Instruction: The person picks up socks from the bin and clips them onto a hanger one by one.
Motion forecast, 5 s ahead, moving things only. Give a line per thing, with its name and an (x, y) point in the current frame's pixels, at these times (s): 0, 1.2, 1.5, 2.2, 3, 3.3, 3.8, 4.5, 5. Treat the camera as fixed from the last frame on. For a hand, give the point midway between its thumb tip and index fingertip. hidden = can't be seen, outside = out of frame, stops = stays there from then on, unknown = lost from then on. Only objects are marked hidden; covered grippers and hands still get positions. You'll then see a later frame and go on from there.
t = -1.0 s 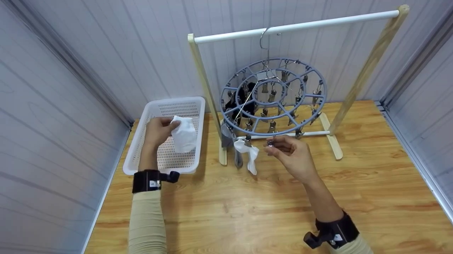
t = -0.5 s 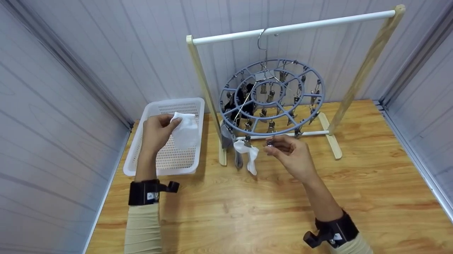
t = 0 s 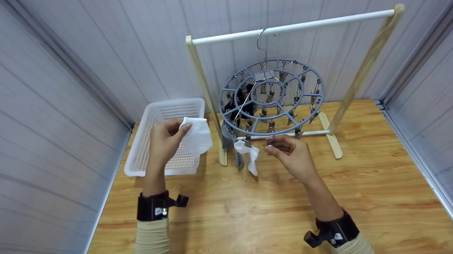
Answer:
white sock: (197, 136) (233, 164) (237, 165) (242, 167) (255, 172) (255, 171) (254, 170) (257, 173) (259, 172)
left hand: (188, 123) (224, 152) (229, 154) (235, 155) (250, 161) (250, 160) (249, 160) (252, 160) (253, 160)

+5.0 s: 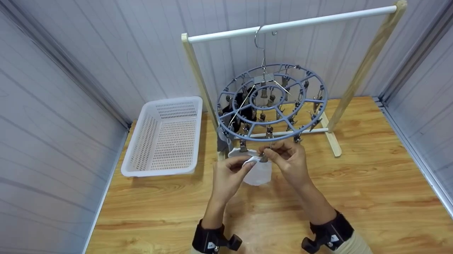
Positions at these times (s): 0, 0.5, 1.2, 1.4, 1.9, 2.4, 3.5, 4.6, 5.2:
white sock: (258, 171) (257, 171) (254, 172) (254, 173) (254, 170) (257, 166) (260, 164) (266, 158) (275, 155)
left hand: (252, 159) (252, 158) (250, 158) (250, 157) (248, 156) (235, 151) (222, 148) (218, 151) (211, 155)
right hand: (265, 150) (263, 152) (260, 152) (258, 151) (256, 148) (257, 145) (258, 143) (266, 149) (281, 153)

